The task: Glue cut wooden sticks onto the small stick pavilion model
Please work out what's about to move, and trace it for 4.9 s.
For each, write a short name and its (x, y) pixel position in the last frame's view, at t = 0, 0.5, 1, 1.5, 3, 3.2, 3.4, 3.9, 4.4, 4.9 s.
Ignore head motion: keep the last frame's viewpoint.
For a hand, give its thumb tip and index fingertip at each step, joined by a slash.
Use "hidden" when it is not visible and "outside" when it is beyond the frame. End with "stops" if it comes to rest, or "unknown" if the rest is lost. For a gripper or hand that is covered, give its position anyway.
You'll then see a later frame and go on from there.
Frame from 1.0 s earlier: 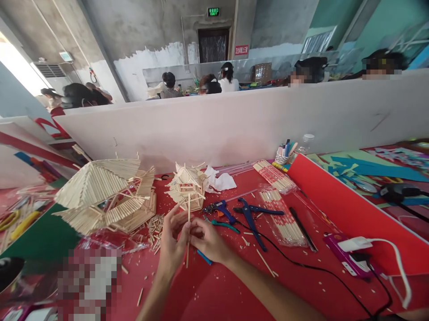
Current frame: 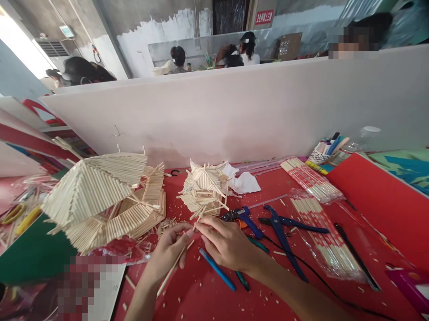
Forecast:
long wooden stick: (180, 256) (180, 258) (177, 255) (177, 259) (197, 266) (189, 261) (189, 260) (189, 257) (188, 255) (189, 253)
left hand: (195, 229)/(197, 230) (196, 228)/(200, 229) (194, 225)/(199, 229) (195, 227)/(202, 233) (190, 221)/(196, 215) (188, 221)/(196, 216) (187, 223)/(196, 218) (189, 221)/(196, 220) stops
right hand: (205, 236)/(192, 226) (210, 232)/(196, 221) (210, 229)/(196, 217) (211, 230)/(195, 218) (207, 241)/(204, 245) (213, 232)/(197, 221) (217, 232)/(198, 215) (216, 231)/(198, 212) stops

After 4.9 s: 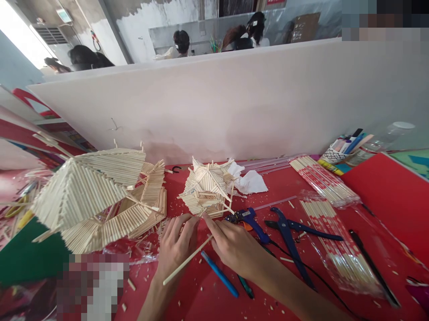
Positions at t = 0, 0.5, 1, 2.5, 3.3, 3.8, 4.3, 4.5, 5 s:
long wooden stick: (190, 258) (190, 258) (192, 266) (212, 244) (214, 248) stops
left hand: (192, 225)/(198, 220) (190, 227)/(198, 222) (179, 244)/(189, 241) (200, 252)/(201, 252) (200, 254)/(200, 257) (201, 254)/(201, 256) (204, 253)/(204, 256) stops
right hand: (219, 235)/(200, 214) (219, 236)/(200, 214) (223, 246)/(222, 251) (249, 240)/(240, 236) (234, 237)/(230, 241) (233, 234)/(231, 237) (238, 234)/(237, 243) (236, 234)/(235, 241) (221, 231)/(219, 229)

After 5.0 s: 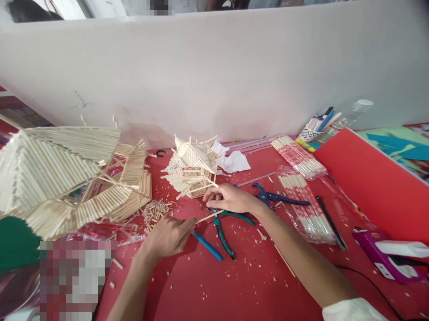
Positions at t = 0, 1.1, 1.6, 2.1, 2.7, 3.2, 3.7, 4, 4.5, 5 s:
long wooden stick: (200, 221) (196, 215) (198, 218) (199, 220) (198, 218) (199, 222) (204, 237) (200, 231) (184, 221) (167, 220)
left hand: (189, 227)/(190, 229) (184, 221)/(187, 223) (186, 225)/(189, 226) (186, 226)/(188, 231) (183, 224)/(187, 226) (188, 225)/(192, 226) (196, 227)/(192, 223) (194, 223)/(193, 226) (165, 212)/(166, 214) (152, 211)/(149, 219)
right hand: (206, 206)/(204, 205) (240, 217)/(238, 215) (221, 210)/(220, 210) (242, 203)/(248, 206) (247, 204)/(250, 203) (208, 228)/(207, 237) (200, 224)/(197, 222) (200, 225)/(200, 224) (208, 222)/(205, 222) (212, 229)/(224, 234)

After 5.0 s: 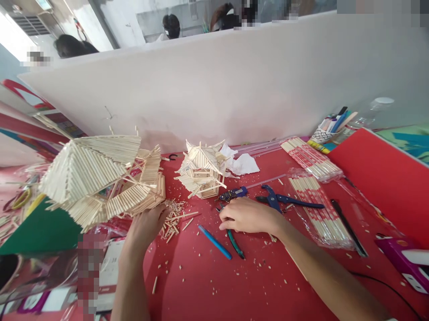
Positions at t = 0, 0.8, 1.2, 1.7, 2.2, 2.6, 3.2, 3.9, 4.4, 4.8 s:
long wooden stick: (180, 218) (202, 225) (206, 222) (207, 219) (197, 215) (194, 215) (196, 214) (199, 220) (203, 225) (204, 226)
dark blue long-handled cutter: (277, 201) (277, 201) (277, 201) (277, 201) (277, 201) (277, 201) (276, 203) (274, 193) (270, 196) (267, 198)
left hand: (166, 209)/(163, 216) (197, 223)/(189, 228) (201, 221)/(199, 225) (200, 221)/(202, 224) (192, 220)/(192, 221) (191, 220)/(191, 220) (191, 218)/(191, 218) (197, 221)/(195, 225) (203, 226)/(201, 229) (205, 229)/(204, 229)
right hand: (221, 227)/(233, 232) (227, 220)/(230, 227) (229, 216)/(235, 222) (235, 208)/(237, 212) (233, 227)/(242, 218) (223, 243)/(234, 212) (268, 205)/(276, 192) (271, 197)/(269, 186) (268, 200)/(262, 190) (269, 204)/(262, 194)

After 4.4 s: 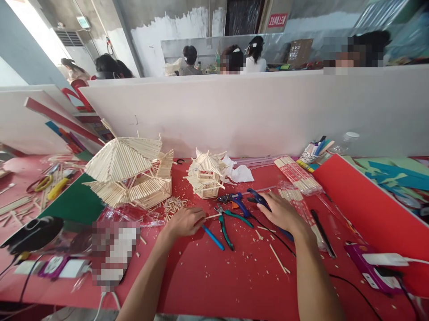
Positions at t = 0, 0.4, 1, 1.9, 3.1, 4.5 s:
dark blue long-handled cutter: (261, 202) (259, 203) (253, 201) (253, 208) (253, 207) (261, 212)
left hand: (203, 220)/(201, 222) (205, 222)/(203, 223) (206, 223)/(203, 223) (130, 193)/(133, 188) (124, 181)/(128, 174) (202, 194)/(198, 183)
right hand: (259, 203)/(255, 195) (259, 206)/(255, 199) (257, 203)/(254, 201) (252, 210)/(254, 206) (250, 208)/(253, 202) (216, 194)/(215, 193)

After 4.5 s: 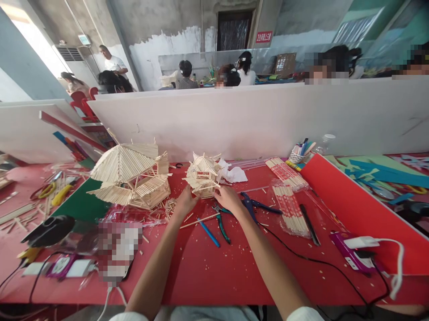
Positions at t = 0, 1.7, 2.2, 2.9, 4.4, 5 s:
small stick pavilion model: (203, 176) (190, 184) (189, 203) outside hidden hidden
left hand: (200, 194)/(196, 184) (194, 212)/(191, 210) (178, 235)/(177, 230) (199, 237)/(207, 236) (183, 221)/(186, 218) (191, 221)/(194, 222)
right hand: (213, 193)/(213, 193) (221, 198)/(220, 185) (212, 214)/(210, 218) outside (175, 229)/(170, 232) (209, 216)/(209, 215)

